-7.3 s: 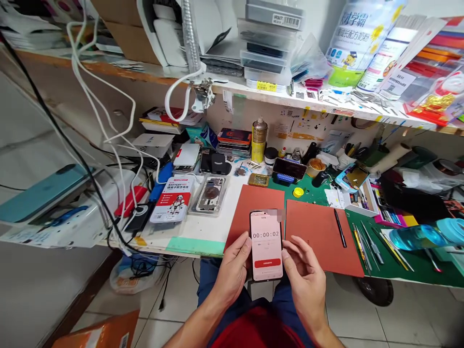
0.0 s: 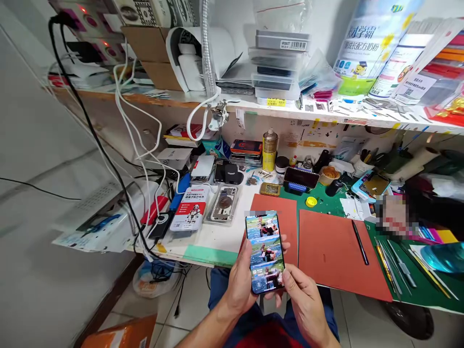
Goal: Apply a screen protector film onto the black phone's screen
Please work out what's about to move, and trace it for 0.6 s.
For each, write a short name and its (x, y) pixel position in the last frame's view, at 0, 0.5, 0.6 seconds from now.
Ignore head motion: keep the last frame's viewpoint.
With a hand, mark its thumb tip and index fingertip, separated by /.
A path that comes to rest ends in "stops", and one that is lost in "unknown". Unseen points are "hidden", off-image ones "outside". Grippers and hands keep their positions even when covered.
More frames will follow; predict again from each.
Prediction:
black phone with teal back: (265, 251) (289, 247) (290, 245)
left hand: (250, 239)/(276, 234) (265, 240)/(257, 215) (269, 250)/(266, 219)
right hand: (281, 270)/(268, 277) (308, 248)/(305, 265) (310, 244)/(311, 262)

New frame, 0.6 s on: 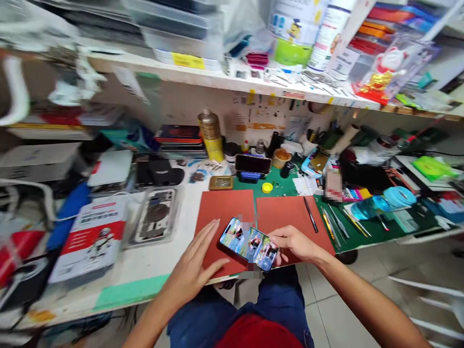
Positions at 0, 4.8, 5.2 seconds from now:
smartphone with pink stopwatch screen: (334, 184) (397, 177) (402, 180)
right hand: (268, 238)/(272, 254) (394, 183)/(402, 180) (418, 185)/(418, 181)

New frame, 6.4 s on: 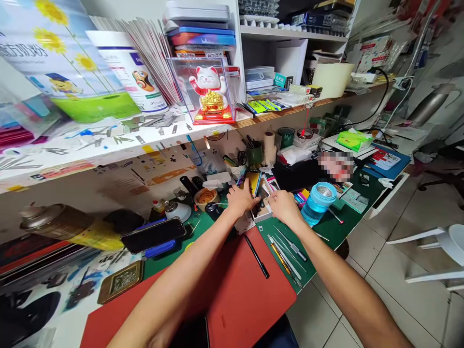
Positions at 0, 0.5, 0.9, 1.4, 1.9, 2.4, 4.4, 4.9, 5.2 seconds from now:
black phone with teal back: (187, 334) (187, 334) (187, 334) (187, 334) (187, 334) (187, 334) (187, 334) outside outside
small green pry tool: hidden hidden hidden hidden (272, 211) (270, 245) outside (206, 310) (198, 325)
left hand: (255, 195)/(248, 187) (249, 189)/(246, 181) (250, 188)/(250, 181) (248, 183)/(249, 175) (253, 191)/(253, 184) (257, 195)/(255, 179) outside outside outside
right hand: (268, 198)/(267, 202) (283, 242)/(282, 239) (261, 207)/(259, 211) (247, 191)/(250, 186) (264, 208)/(268, 210) (265, 245)/(266, 235) outside (199, 319)/(205, 311) (198, 329)/(197, 328)

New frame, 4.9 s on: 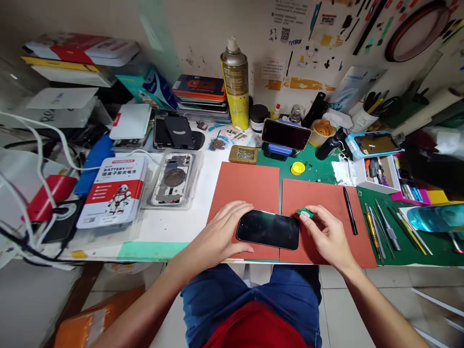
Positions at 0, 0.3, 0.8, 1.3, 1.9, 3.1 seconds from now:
black phone with teal back: (268, 229) (264, 236) stops
small green pry tool: (305, 213) (299, 217) (293, 216) (291, 216) (289, 218) (291, 221)
left hand: (254, 246)/(255, 209) (250, 253)/(254, 216) (254, 249)/(258, 224) (254, 248)/(257, 225) (254, 248)/(257, 226) (255, 249)/(256, 229)
right hand: (302, 215)/(300, 213) (300, 220)/(295, 219) (297, 219)/(288, 216) (298, 220)/(286, 216) (303, 222)/(285, 217) (302, 221)/(289, 221)

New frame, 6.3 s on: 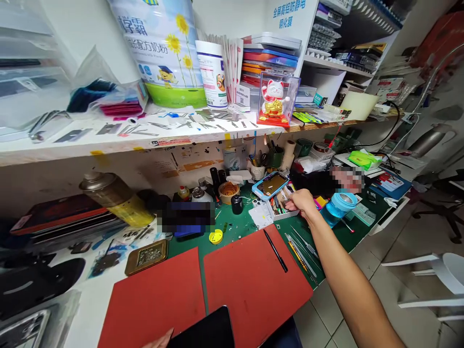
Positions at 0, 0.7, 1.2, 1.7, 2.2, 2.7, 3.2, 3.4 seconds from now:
thin metal pry card: (286, 196) (220, 343) outside (229, 296) (219, 308) (218, 311) (221, 311) (221, 314)
right hand: (283, 192)/(286, 195) (229, 346)/(236, 343) outside (225, 307)/(229, 308) (223, 307)/(219, 317) (224, 306)/(215, 317) (225, 307)/(215, 321) (227, 308)/(214, 322)

